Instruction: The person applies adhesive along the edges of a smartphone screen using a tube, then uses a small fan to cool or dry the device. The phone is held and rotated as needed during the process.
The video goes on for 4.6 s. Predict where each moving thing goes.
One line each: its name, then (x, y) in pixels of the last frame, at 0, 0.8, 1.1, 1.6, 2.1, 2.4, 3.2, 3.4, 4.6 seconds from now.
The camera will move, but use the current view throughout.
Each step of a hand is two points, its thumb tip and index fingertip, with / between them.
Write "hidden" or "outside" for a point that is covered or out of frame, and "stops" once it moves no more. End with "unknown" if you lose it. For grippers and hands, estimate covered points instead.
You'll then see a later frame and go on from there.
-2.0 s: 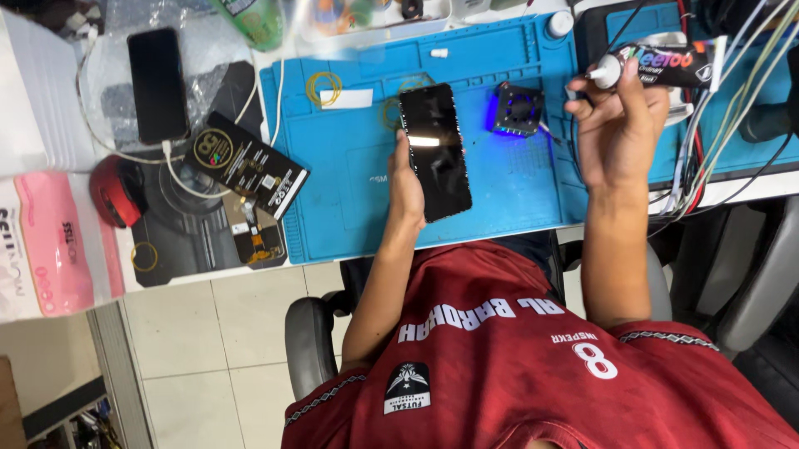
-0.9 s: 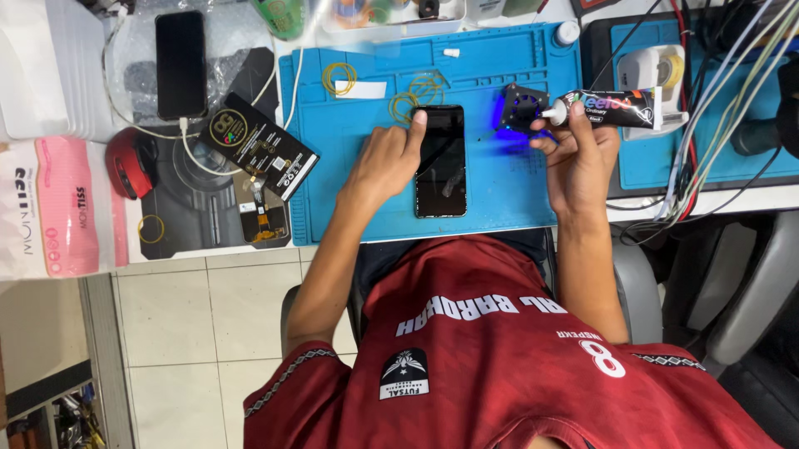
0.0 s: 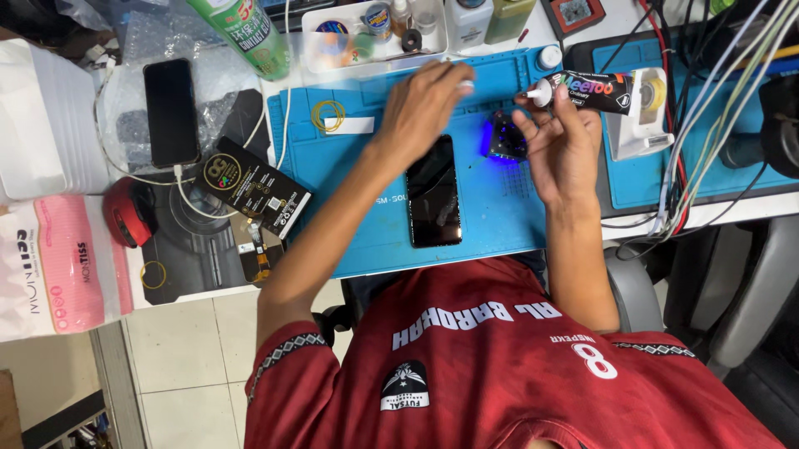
black adhesive tube: (589, 91) (581, 85) (579, 85) (589, 88) (548, 103) (518, 68) (487, 51) (490, 53) (508, 80)
small white tube cap: (466, 85) (500, 106) (498, 106) (500, 100) (471, 105) (448, 84) (436, 58) (439, 92) hidden
left hand: (466, 92)/(466, 80) (485, 114)/(502, 82) (481, 115)/(500, 82) (471, 121)/(498, 85) (473, 119)/(456, 67) (454, 104)/(441, 66) (437, 67)/(428, 61) (417, 108)/(405, 88) (367, 143)/(375, 134)
right hand: (569, 88)/(548, 107) (563, 88)/(535, 91) (561, 90)/(533, 94) (555, 89)/(532, 92) (504, 101)/(512, 86) (482, 74)/(494, 65) (488, 35)/(499, 22) (480, 55)/(489, 31) (417, 117)/(403, 107)

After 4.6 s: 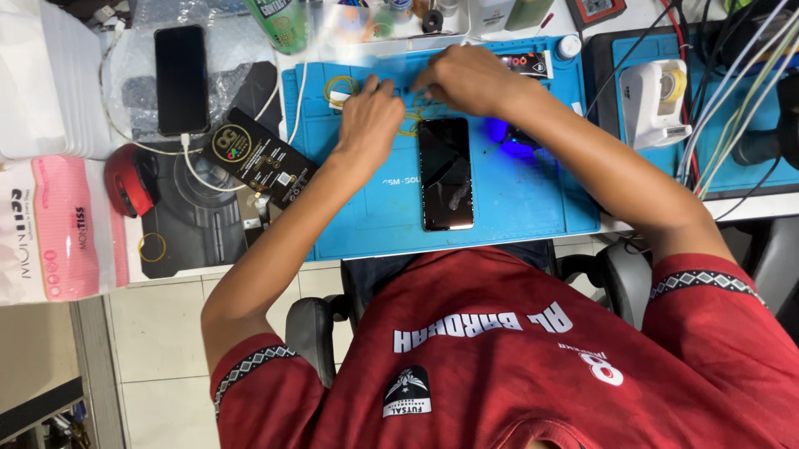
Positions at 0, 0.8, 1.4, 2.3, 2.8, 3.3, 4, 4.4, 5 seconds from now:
black smartphone with glued screen edges: (446, 175) (446, 175) (446, 175) (446, 175) (446, 175) (446, 175) (461, 176) (462, 174) (464, 131)
bunch of yellow rubber bands: (411, 115) (397, 76) (397, 61) (387, 105) (399, 98) (366, 68) (356, 96) (340, 102) (340, 102)
left hand: (380, 125)/(388, 116) (405, 80)/(388, 48) (404, 64)/(390, 25) (404, 130)/(401, 125) (405, 92)/(402, 91) (382, 78)/(369, 33) (355, 108)/(347, 67) (413, 166)/(389, 135) (404, 124)/(420, 107)
right hand: (433, 100)/(419, 89) (436, 91)/(425, 72) (433, 73)/(424, 41) (436, 85)/(430, 80) (425, 95)/(419, 86) (402, 65)/(395, 31) (423, 212)/(482, 125) (456, 188)/(502, 131) (508, 129)/(508, 103)

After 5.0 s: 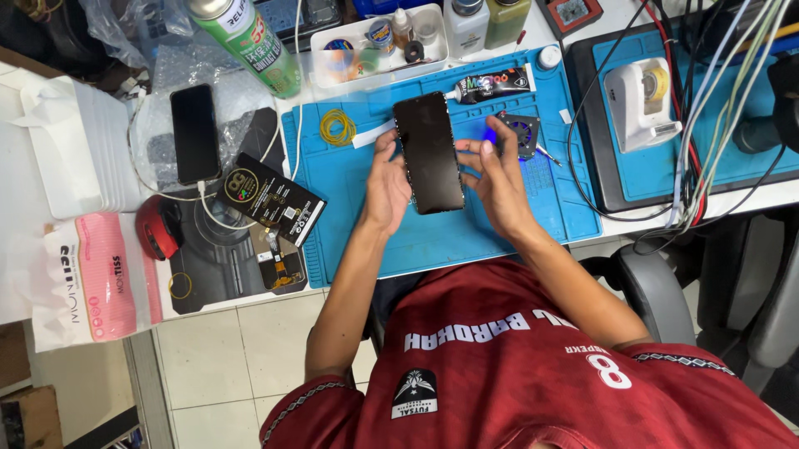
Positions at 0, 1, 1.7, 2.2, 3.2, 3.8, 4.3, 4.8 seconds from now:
black smartphone with glued screen edges: (429, 152) (419, 106) (441, 113) (438, 115) (440, 115) (449, 121) (440, 153) (443, 160)
small square fan with UV light: (518, 136) (491, 96) (483, 61) (478, 63) (479, 97) (481, 89) (497, 92) (463, 166)
left hand: (389, 148)/(405, 130) (363, 105)/(411, 73) (389, 106)/(446, 96) (387, 105)/(448, 92) (394, 107)/(443, 94) (422, 112)/(463, 113) (414, 130)/(470, 127) (411, 144)/(452, 135)
right hand: (486, 143)/(487, 117) (491, 134)/(497, 51) (467, 99)/(490, 25) (484, 85)/(493, 11) (477, 129)/(472, 58) (472, 125)/(482, 53) (496, 130)/(488, 54) (463, 200)/(455, 117)

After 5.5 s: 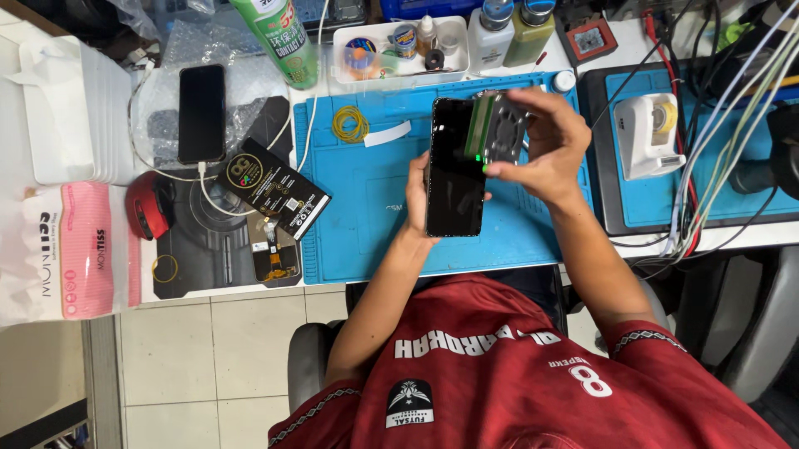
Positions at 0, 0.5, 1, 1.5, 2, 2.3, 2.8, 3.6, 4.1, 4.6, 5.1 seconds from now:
black smartphone with glued screen edges: (456, 168) (463, 171) (476, 181) stops
small square fan with UV light: (497, 130) (496, 146) (518, 127) (510, 147) (483, 174) (495, 134) (497, 118) (489, 136) (494, 121) (499, 102) (505, 98)
left hand: (425, 151)/(471, 146) (433, 155)/(472, 151) (442, 167)/(484, 161) (439, 169)/(478, 161) (438, 170)/(478, 161) (440, 171)/(484, 165) (439, 171)/(485, 163) (440, 170)/(486, 165) (440, 171)/(486, 163) stops
right hand: (490, 169)/(514, 94) (485, 185)/(505, 111) (497, 171)/(522, 97) (496, 189)/(514, 114) (481, 207)/(484, 135) (483, 177)/(493, 103) (483, 169)/(496, 90) (485, 180)/(491, 102) (488, 168)/(496, 90) (490, 156)/(499, 82) (496, 150)/(506, 79)

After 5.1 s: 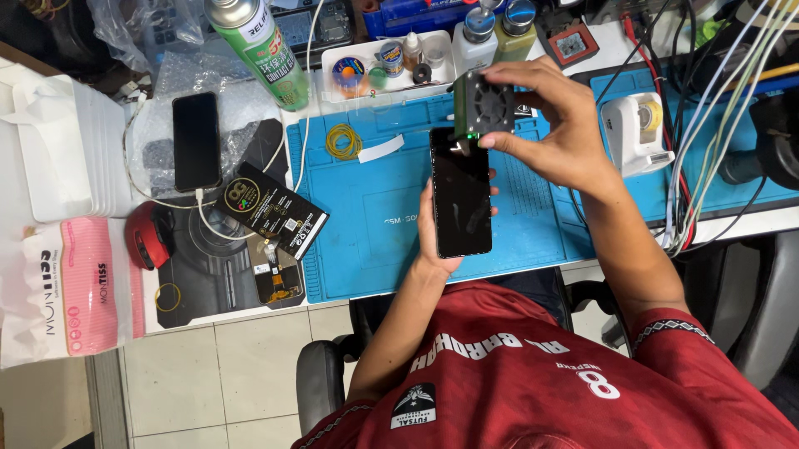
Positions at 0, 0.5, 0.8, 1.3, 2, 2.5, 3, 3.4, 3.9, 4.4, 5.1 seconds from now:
small square fan with UV light: (484, 106) (476, 121) (464, 179) (461, 198) (481, 126) (503, 191) (512, 152) (513, 136) (518, 140) (512, 168) (486, 131)
left hand: (429, 178)/(473, 163) (427, 179)/(471, 168) (425, 178)/(470, 169) (424, 182)/(469, 170) (425, 178)/(472, 166) (423, 177)/(459, 166) (424, 175)/(462, 165) (426, 176)/(464, 167) (427, 177)/(463, 166) (424, 178)/(457, 165) (432, 179)/(468, 175)
right hand: (479, 157)/(483, 88) (476, 167)/(473, 102) (479, 208)/(457, 150) (476, 222)/(450, 172) (484, 163)/(479, 106) (516, 217)/(493, 163) (521, 184)/(515, 119) (520, 175)/(517, 100) (523, 183)/(518, 107) (522, 204)/(504, 136) (481, 175)/(481, 110)

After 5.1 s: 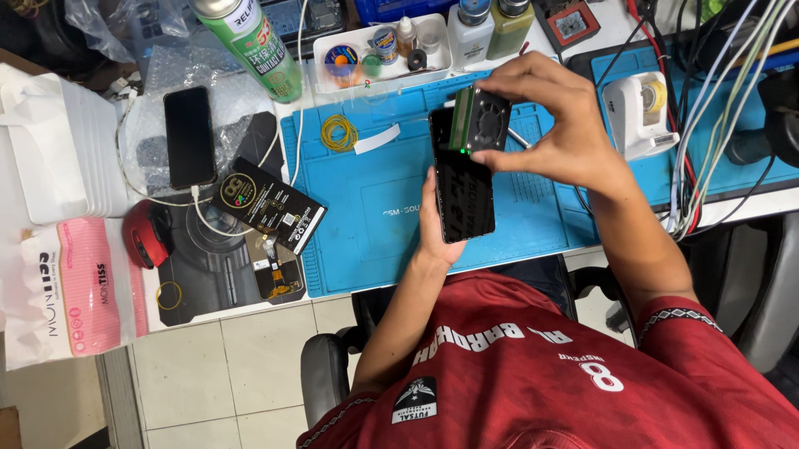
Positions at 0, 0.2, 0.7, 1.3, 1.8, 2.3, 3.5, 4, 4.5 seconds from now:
small square fan with UV light: (481, 121) (466, 186) (472, 142) (468, 157) (467, 141) (463, 154) (480, 109) (477, 113) (465, 136)
right hand: (477, 167)/(476, 99) (480, 209)/(459, 150) (477, 174)/(471, 112) (478, 182)/(466, 117) (476, 169)/(467, 86) (472, 183)/(464, 72) (471, 154)/(472, 66) (467, 159)/(467, 83) (462, 170)/(458, 88)

